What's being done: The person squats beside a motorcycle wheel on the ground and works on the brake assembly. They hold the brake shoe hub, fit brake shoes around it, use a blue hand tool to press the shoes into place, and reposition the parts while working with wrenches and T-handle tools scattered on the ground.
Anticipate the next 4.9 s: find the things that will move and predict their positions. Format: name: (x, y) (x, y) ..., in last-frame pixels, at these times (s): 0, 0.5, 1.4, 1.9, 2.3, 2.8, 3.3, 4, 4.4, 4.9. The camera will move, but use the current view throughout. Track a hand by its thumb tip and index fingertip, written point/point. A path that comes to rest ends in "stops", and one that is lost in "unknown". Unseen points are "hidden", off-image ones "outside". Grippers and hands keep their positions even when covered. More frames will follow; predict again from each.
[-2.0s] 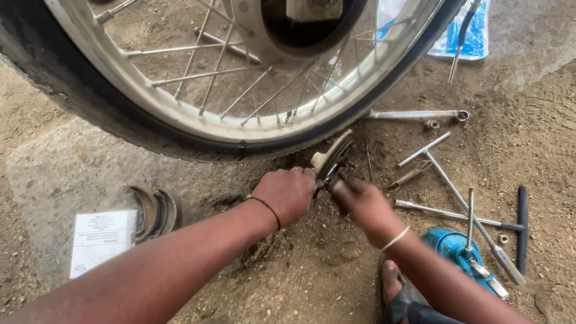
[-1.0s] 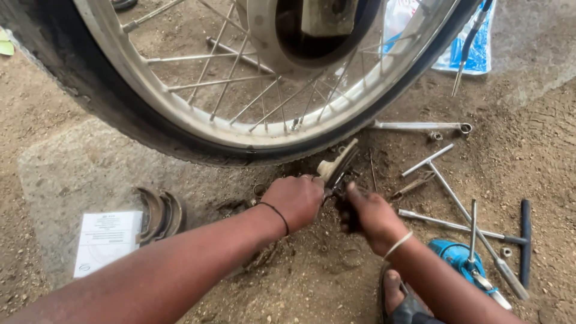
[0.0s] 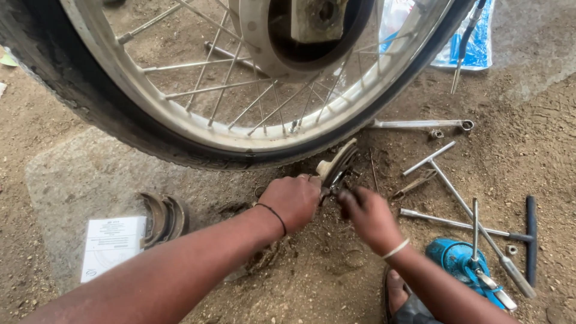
round metal brake backing plate: (337, 167) (337, 165) (340, 170) (348, 170) (353, 180) (345, 174) (335, 167) stops
left hand: (311, 191)/(310, 187) (312, 192)/(310, 189) (316, 200)/(315, 195) (324, 207)/(327, 200) (331, 208)/(330, 208) (328, 207)/(324, 204) (320, 204)/(312, 201) (315, 200)/(306, 194) (313, 202)/(305, 197) (312, 201)/(303, 199)
right hand: (340, 198)/(341, 205) (340, 197)/(339, 200) (342, 205)/(350, 195) (359, 198)/(353, 204) (367, 212)/(357, 217) (347, 211)/(359, 200) (356, 197)/(350, 185) (341, 198)/(344, 200) (337, 197)/(344, 194) (332, 198)/(334, 202)

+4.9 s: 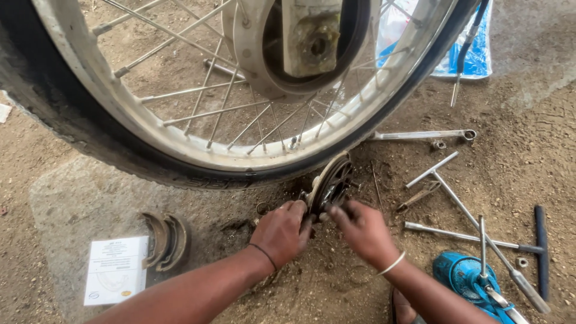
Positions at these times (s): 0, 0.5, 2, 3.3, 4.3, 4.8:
blue pump oil can: (464, 275) (464, 275) (464, 275) (453, 259) (460, 238) (460, 238)
right hand: (331, 215)/(333, 218) (333, 209)/(329, 217) (336, 223)/(342, 221) (508, 264)/(499, 248) (486, 222)/(483, 226) (488, 221)/(482, 222)

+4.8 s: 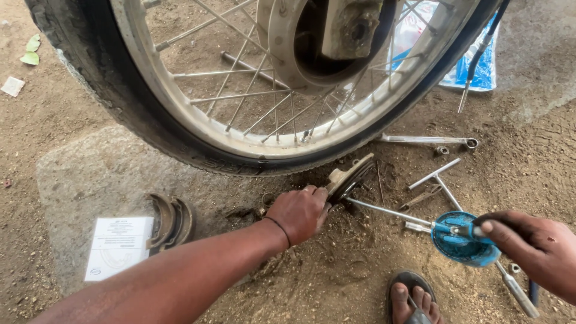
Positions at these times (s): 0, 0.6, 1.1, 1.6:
blue pump oil can: (464, 238) (458, 240) (455, 241) (451, 242)
right hand: (491, 223)/(485, 225) (492, 239)/(480, 233) (483, 237)/(474, 235) (487, 236)/(474, 234)

